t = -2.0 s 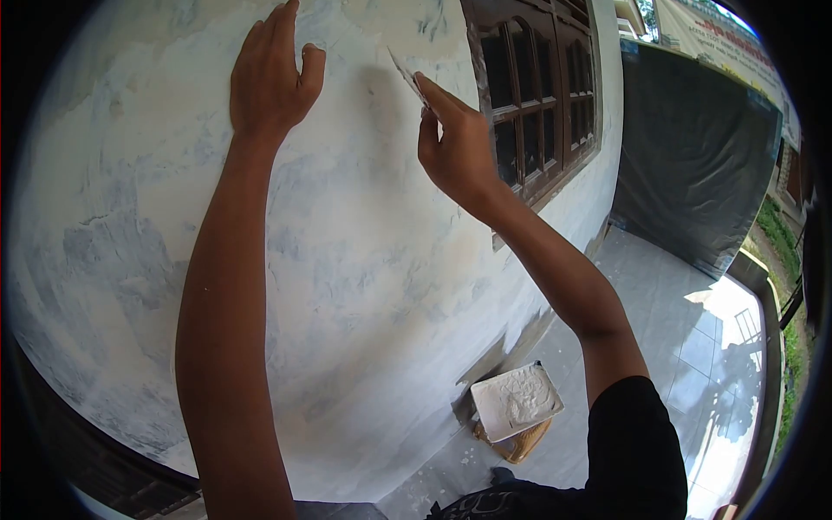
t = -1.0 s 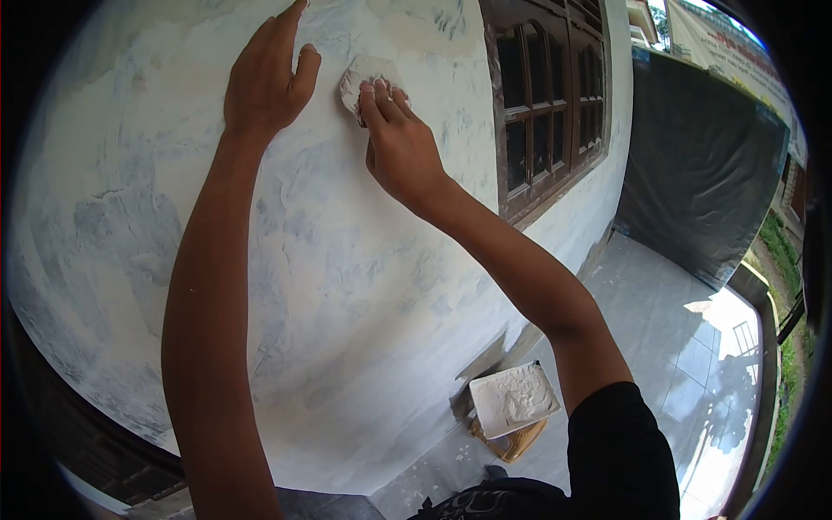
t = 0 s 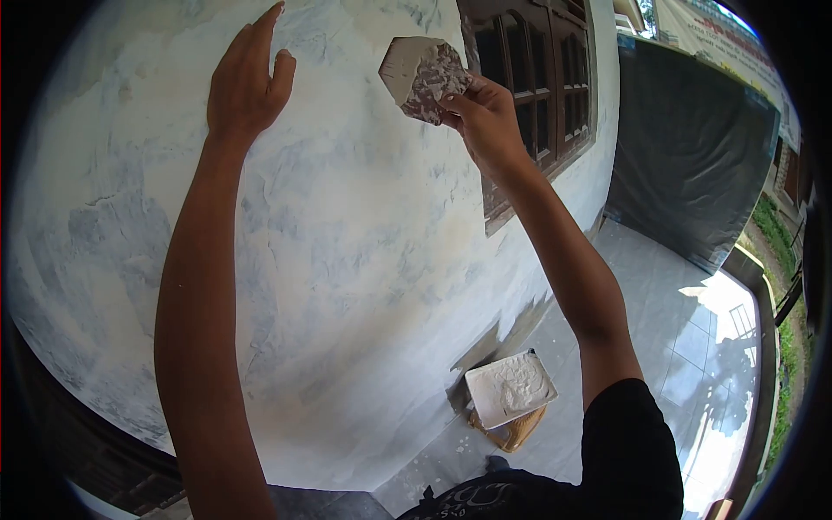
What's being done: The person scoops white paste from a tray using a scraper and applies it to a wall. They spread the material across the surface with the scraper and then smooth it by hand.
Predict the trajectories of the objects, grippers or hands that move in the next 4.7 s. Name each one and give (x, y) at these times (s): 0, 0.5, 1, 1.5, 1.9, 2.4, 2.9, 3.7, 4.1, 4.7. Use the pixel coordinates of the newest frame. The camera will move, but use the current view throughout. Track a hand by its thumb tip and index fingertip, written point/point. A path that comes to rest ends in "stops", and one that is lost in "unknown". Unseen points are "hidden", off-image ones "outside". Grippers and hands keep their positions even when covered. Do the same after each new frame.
flat paste-covered scraper: (424, 79) (344, 120) (396, 34) (439, 7) (393, 49) outside (405, 92) (364, 117) outside (408, 77)
right hand: (440, 95)/(425, 75) (350, 159)/(345, 119) (405, 66)/(397, 34) (447, 32)/(442, 4) (405, 79)/(396, 49) (453, 13)/outside (432, 129)/(415, 87) (386, 150)/(367, 114) (450, 16)/outside (432, 111)/(416, 70)

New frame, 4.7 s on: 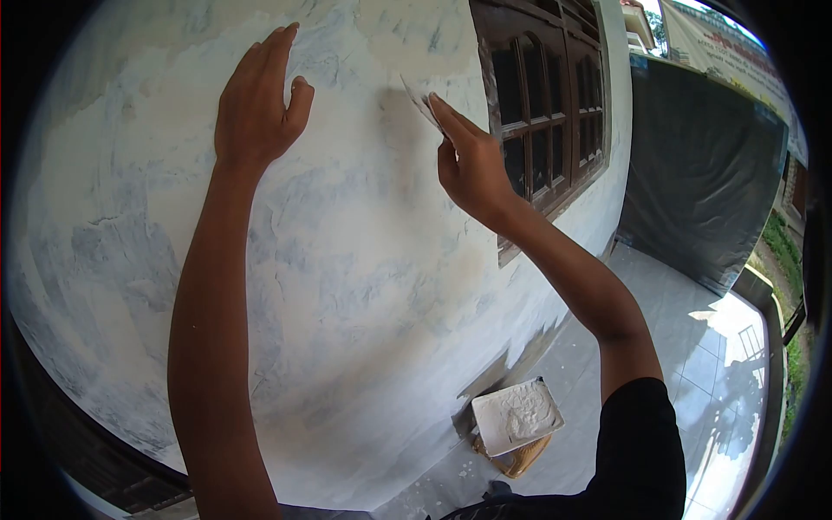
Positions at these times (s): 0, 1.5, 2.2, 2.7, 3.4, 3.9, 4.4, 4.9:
flat paste-covered scraper: (424, 105) (430, 88) (412, 58) (388, 84) (516, 229) (581, 279) (599, 366) (586, 386)
right hand: (448, 143)/(433, 99) (447, 126)/(439, 84) (423, 99)/(415, 53) (404, 127)/(391, 81) (528, 256)/(522, 216) (590, 293)/(587, 278) (602, 373)/(598, 364) (592, 388)/(588, 384)

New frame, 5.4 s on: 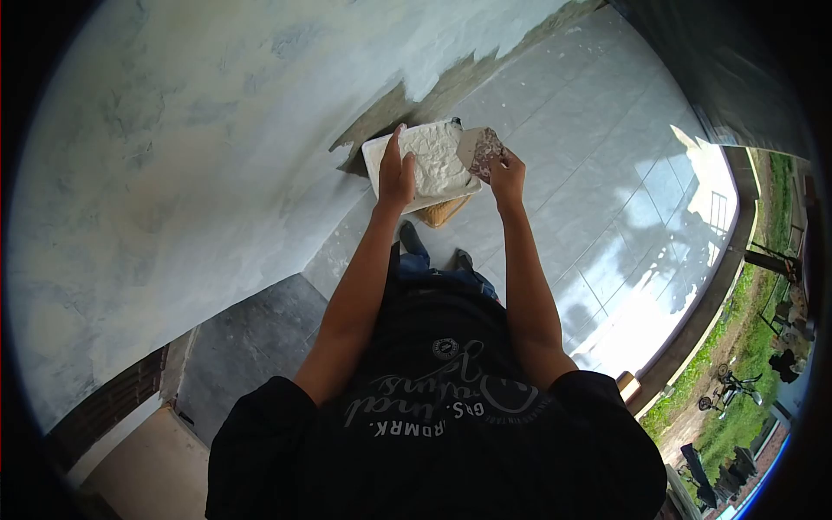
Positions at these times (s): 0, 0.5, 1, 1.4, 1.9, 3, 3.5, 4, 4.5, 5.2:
flat paste-covered scraper: (481, 153) (463, 168) (458, 164) (448, 159) (445, 156) (447, 163) (444, 156) (426, 137) (328, 156) hidden
left hand: (409, 157)/(400, 126) (401, 164)/(399, 141) (408, 167)/(404, 151) (409, 170)/(404, 158) (410, 174)/(405, 163) unknown
right hand: (488, 153)/(487, 146) (466, 173)/(468, 165) (461, 170)/(459, 168) (455, 161)/(458, 162) (452, 159)/(458, 158) (452, 169)/(447, 171) (449, 163)/(442, 161) (437, 149)/(426, 137) (344, 185)/(335, 152) unknown

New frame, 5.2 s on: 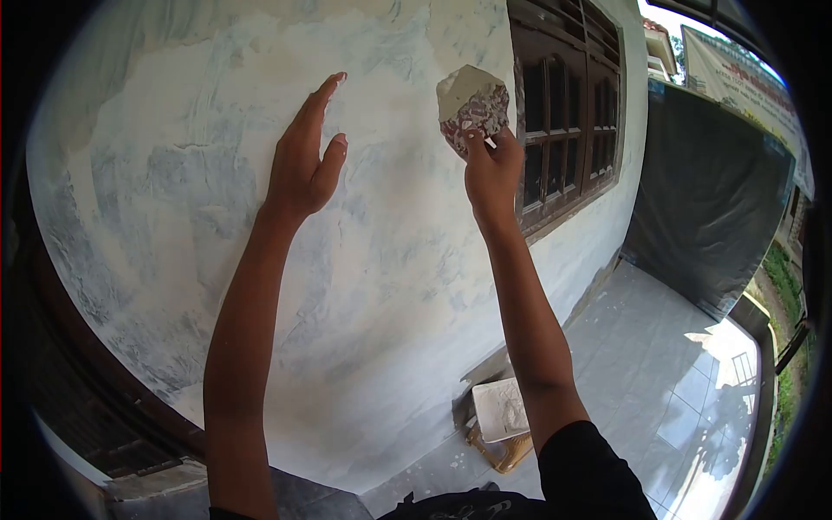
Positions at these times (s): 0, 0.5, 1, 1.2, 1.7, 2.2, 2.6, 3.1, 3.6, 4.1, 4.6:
flat paste-covered scraper: (472, 109) (381, 74) (410, 25) (370, 76) (420, 39) (435, 81) (421, 114) (436, 45) (455, 64) (427, 117) (454, 13)
left hand: (338, 138)/(336, 77) (329, 117)/(331, 59) (325, 117)/(328, 59) (316, 116)/(323, 56) (324, 119)/(332, 62) (341, 112)/(343, 62) stops
right hand: (468, 130)/(464, 119) (389, 111)/(392, 78) (415, 64)/(414, 51) (386, 111)/(384, 90) (437, 66)/(433, 43) (453, 108)/(446, 83) (432, 145)/(430, 115) (450, 71)/(450, 46) (472, 97)/(467, 69) (450, 146)/(444, 124) (463, 33)/(459, 17)

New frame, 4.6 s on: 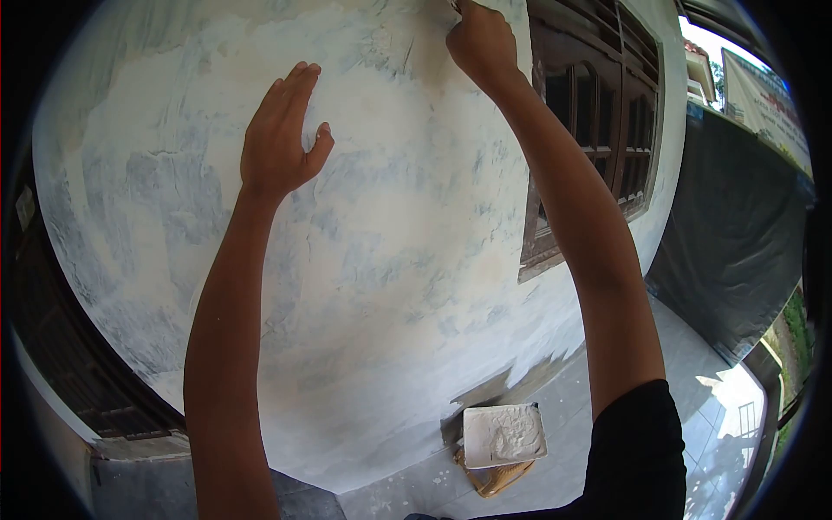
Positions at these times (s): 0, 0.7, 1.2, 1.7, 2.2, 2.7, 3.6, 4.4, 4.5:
flat paste-covered scraper: (456, 5) (471, 67) (415, 73) (444, 22) (469, 51) (404, 156) (437, 112) (420, 48) (412, 86)
left hand: (312, 122)/(315, 68) (315, 121)/(316, 69) (313, 121)/(317, 67) (314, 122)/(320, 65) (324, 104)/(329, 50) (328, 102)/(331, 48) unknown
right hand: (467, 27)/(463, 10) (477, 80)/(466, 79) (423, 98)/(428, 68) (457, 57)/(455, 31) (482, 84)/(474, 56) (431, 193)/(418, 154) (451, 141)/(446, 107) (435, 69)/(433, 47) (431, 107)/(427, 84)

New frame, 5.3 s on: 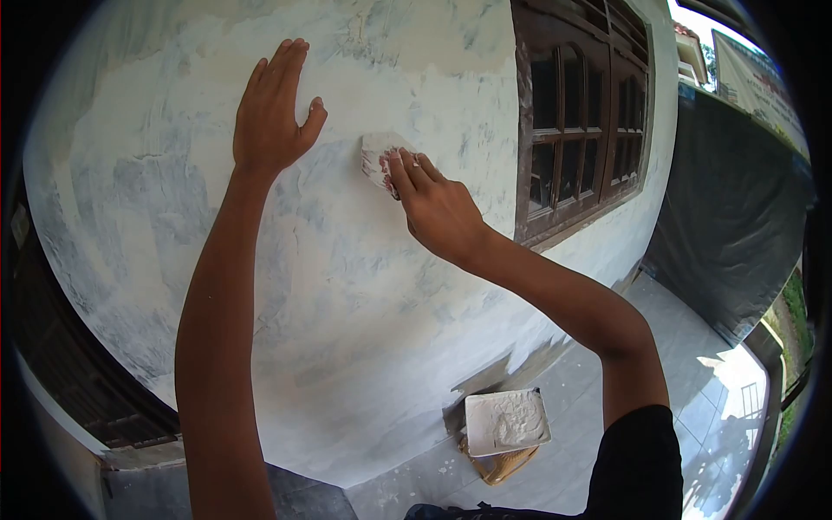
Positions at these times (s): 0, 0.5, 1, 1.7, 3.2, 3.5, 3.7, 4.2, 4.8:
flat paste-covered scraper: (387, 161) (426, 18) (461, 25) (469, 22) (471, 32) (387, 95) (426, 54) (370, 134) (433, 74)
right hand: (414, 176)/(400, 141) (442, 50)/(442, 25) (468, 54)/(461, 38) (476, 57)/(472, 35) (479, 63)/(475, 49) (417, 129)/(411, 104) (445, 78)/(438, 74) (395, 154)/(391, 115) (443, 106)/(442, 72)

